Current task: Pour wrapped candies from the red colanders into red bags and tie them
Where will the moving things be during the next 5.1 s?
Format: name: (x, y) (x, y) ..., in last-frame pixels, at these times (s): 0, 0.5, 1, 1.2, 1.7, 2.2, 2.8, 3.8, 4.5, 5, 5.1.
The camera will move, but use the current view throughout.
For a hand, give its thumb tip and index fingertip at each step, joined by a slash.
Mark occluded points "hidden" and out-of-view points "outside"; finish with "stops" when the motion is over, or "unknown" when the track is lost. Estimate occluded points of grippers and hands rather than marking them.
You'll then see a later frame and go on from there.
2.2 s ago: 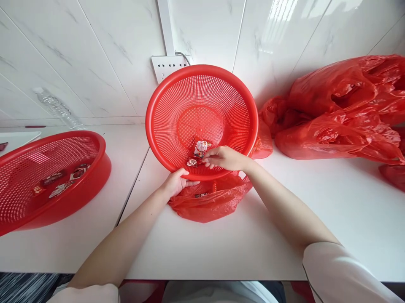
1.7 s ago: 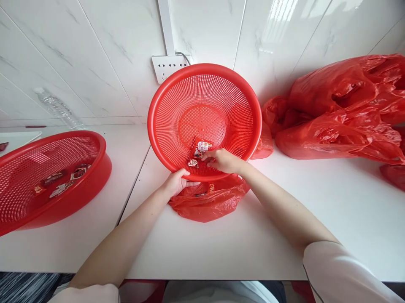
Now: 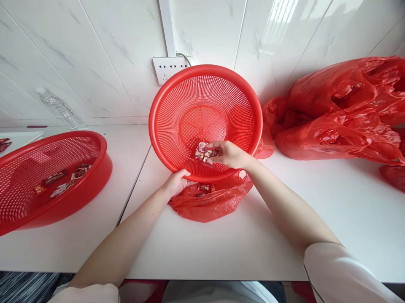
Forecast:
red plastic colander: (205, 124) (208, 124) (209, 124) (209, 124) (203, 125) (174, 128) (162, 134) (160, 130) stops
red plastic bag: (208, 201) (208, 201) (208, 201) (208, 201) (208, 201) (208, 201) (208, 201) (228, 171) (210, 178) (201, 185) (202, 185)
large red and gold candy packet: (202, 150) (201, 152) (204, 168) (208, 165) (215, 185) (210, 189) (211, 194) hidden hidden hidden hidden
small red wrapped candy: (208, 157) (204, 189) (204, 189) (204, 189) hidden hidden hidden hidden hidden hidden hidden
left hand: (191, 174)/(201, 168) (192, 175)/(200, 166) (192, 175)/(201, 167) (193, 175)/(202, 167) (189, 170)/(196, 166) (160, 155)/(168, 154) (145, 158)/(145, 173) (157, 113)/(163, 92) (224, 139)/(219, 158) (204, 129)/(213, 136) (206, 132)/(212, 146)
right hand: (208, 162)/(203, 153) (202, 164)/(198, 148) (206, 176)/(203, 169) (209, 164)/(211, 165) (213, 186)/(214, 184) (213, 184)/(212, 185) (240, 169)/(235, 163) (290, 104)/(291, 81) (233, 146)/(223, 128) (228, 174)/(221, 174) (227, 173)/(221, 171)

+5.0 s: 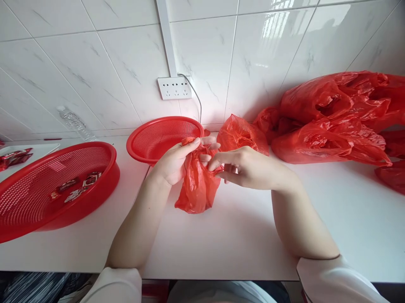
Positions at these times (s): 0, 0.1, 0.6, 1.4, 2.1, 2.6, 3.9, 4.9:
red plastic colander: (163, 139) (163, 139) (163, 139) (163, 139) (163, 139) (163, 139) (161, 100) (48, 214)
red plastic colander: (58, 188) (58, 188) (58, 188) (58, 188) (58, 188) (58, 188) (135, 153) (166, 141)
red plastic bag: (198, 183) (199, 183) (208, 185) (221, 180) (293, 195) outside hidden hidden
left hand: (201, 138)/(209, 144) (202, 140)/(207, 151) (209, 153)/(223, 136) (180, 168)/(185, 163) (178, 170)/(178, 156) (168, 165)/(168, 153) (143, 172)/(152, 164) (189, 182)/(201, 171)
right hand: (222, 175)/(215, 175) (220, 173)/(215, 172) (219, 145)/(207, 141) (262, 155)/(256, 152) (305, 177)/(302, 176) (377, 121)/(382, 126) (222, 128)/(231, 114) (113, 205)/(117, 185)

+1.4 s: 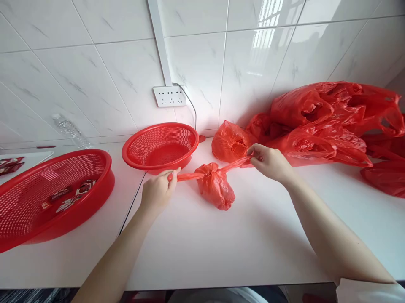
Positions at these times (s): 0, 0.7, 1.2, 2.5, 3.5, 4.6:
red plastic colander: (161, 148) (161, 148) (161, 148) (156, 111) (44, 224) (76, 167)
red plastic colander: (53, 197) (53, 197) (53, 197) (132, 161) (162, 148) (162, 148)
red plastic bag: (215, 185) (284, 198) (388, 164) hidden hidden hidden
left hand: (175, 174)/(180, 169) (173, 176)/(174, 163) (164, 172)/(163, 160) (139, 179)/(148, 171) (185, 188)/(197, 177) (188, 184)/(194, 174)
right hand: (254, 159)/(249, 157) (295, 180)/(292, 179) (356, 126)/(360, 132) (213, 136)/(222, 122) (108, 214)/(112, 193) (234, 161)/(234, 160)

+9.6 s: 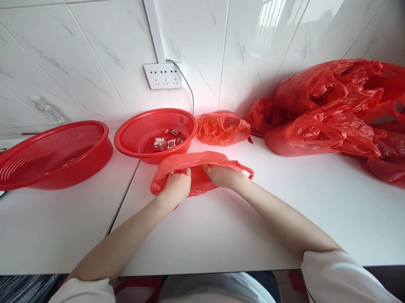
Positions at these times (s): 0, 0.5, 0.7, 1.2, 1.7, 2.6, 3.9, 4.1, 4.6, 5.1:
red plastic colander: (156, 136) (156, 136) (156, 136) (156, 136) (156, 136) (162, 115) (170, 115) (184, 112) (172, 112) (172, 111)
red plastic bag: (199, 173) (199, 179) (199, 178) (201, 177) (199, 181) (193, 184) stops
dark red wrapped candy: hidden hidden hidden hidden hidden (191, 142) (192, 144) (191, 187) stops
orange and red wrapped candy: hidden hidden hidden hidden hidden (184, 113) hidden hidden (198, 149) hidden
right hand: (206, 177)/(215, 175) (223, 184)/(216, 178) (216, 180)/(204, 181) (212, 182)/(195, 167) (223, 189)/(202, 163) (210, 156)/(203, 153) (197, 152)/(197, 153) (205, 148)/(202, 145) (200, 147)/(191, 142) (197, 151)/(190, 148)

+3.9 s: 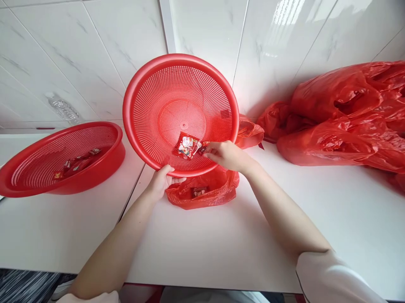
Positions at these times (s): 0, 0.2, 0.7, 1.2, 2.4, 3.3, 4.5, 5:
red plastic colander: (181, 116) (196, 114) (183, 113) (184, 112) (180, 118) (177, 114) (167, 115) (178, 113)
large red and gold candy packet: (187, 146) (187, 146) (187, 146) (187, 146) (201, 154) (200, 180) stops
brown and white wrapped candy: hidden hidden hidden hidden hidden (194, 150) (200, 158) (197, 198)
dark red wrapped candy: (203, 148) (200, 194) (200, 194) (200, 194) (200, 194) (200, 194) (200, 194) hidden
left hand: (177, 169)/(177, 170) (180, 172)/(182, 172) (174, 168)/(175, 171) (175, 169)/(174, 171) (173, 168)/(173, 170) (172, 167)/(173, 168) (168, 165)/(167, 167) (172, 167)/(172, 170)
right hand: (207, 157)/(207, 157) (215, 152)/(212, 148) (211, 152)/(202, 146) (208, 156)/(200, 153) (208, 150)/(207, 155) (207, 155)/(198, 154) (203, 158)/(198, 155) (209, 153)/(201, 152)

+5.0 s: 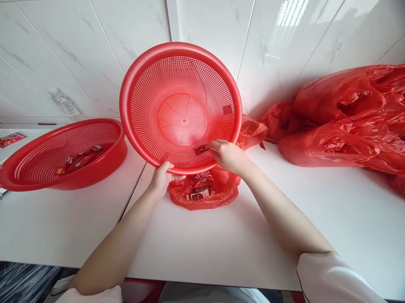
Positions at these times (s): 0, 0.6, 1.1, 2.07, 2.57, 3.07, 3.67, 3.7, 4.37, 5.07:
red plastic colander: (66, 155) (66, 155) (66, 155) (81, 146) (152, 143) (170, 136) stops
red plastic colander: (182, 110) (193, 121) (172, 135) (192, 85) (165, 73) outside (39, 185) (46, 183) (27, 169) (27, 169)
dark red wrapped candy: (202, 149) (201, 157) (206, 188) (206, 188) (206, 188) hidden hidden hidden hidden hidden
left hand: (174, 165)/(174, 167) (169, 159)/(174, 159) (150, 157)/(157, 157) (113, 160)/(110, 159) (151, 161)/(154, 158) (170, 162)/(175, 153) (172, 165)/(179, 153) (172, 165)/(179, 153) (162, 168)/(170, 166) (174, 177)/(168, 183)
right hand: (212, 151)/(203, 150) (206, 161)/(202, 162) (207, 172)/(202, 164) (228, 132)/(237, 123) (226, 136)/(232, 124) (91, 211)/(101, 188) (94, 190)/(107, 179) (96, 189)/(106, 177) (175, 182)/(161, 177) (245, 148)/(255, 152)

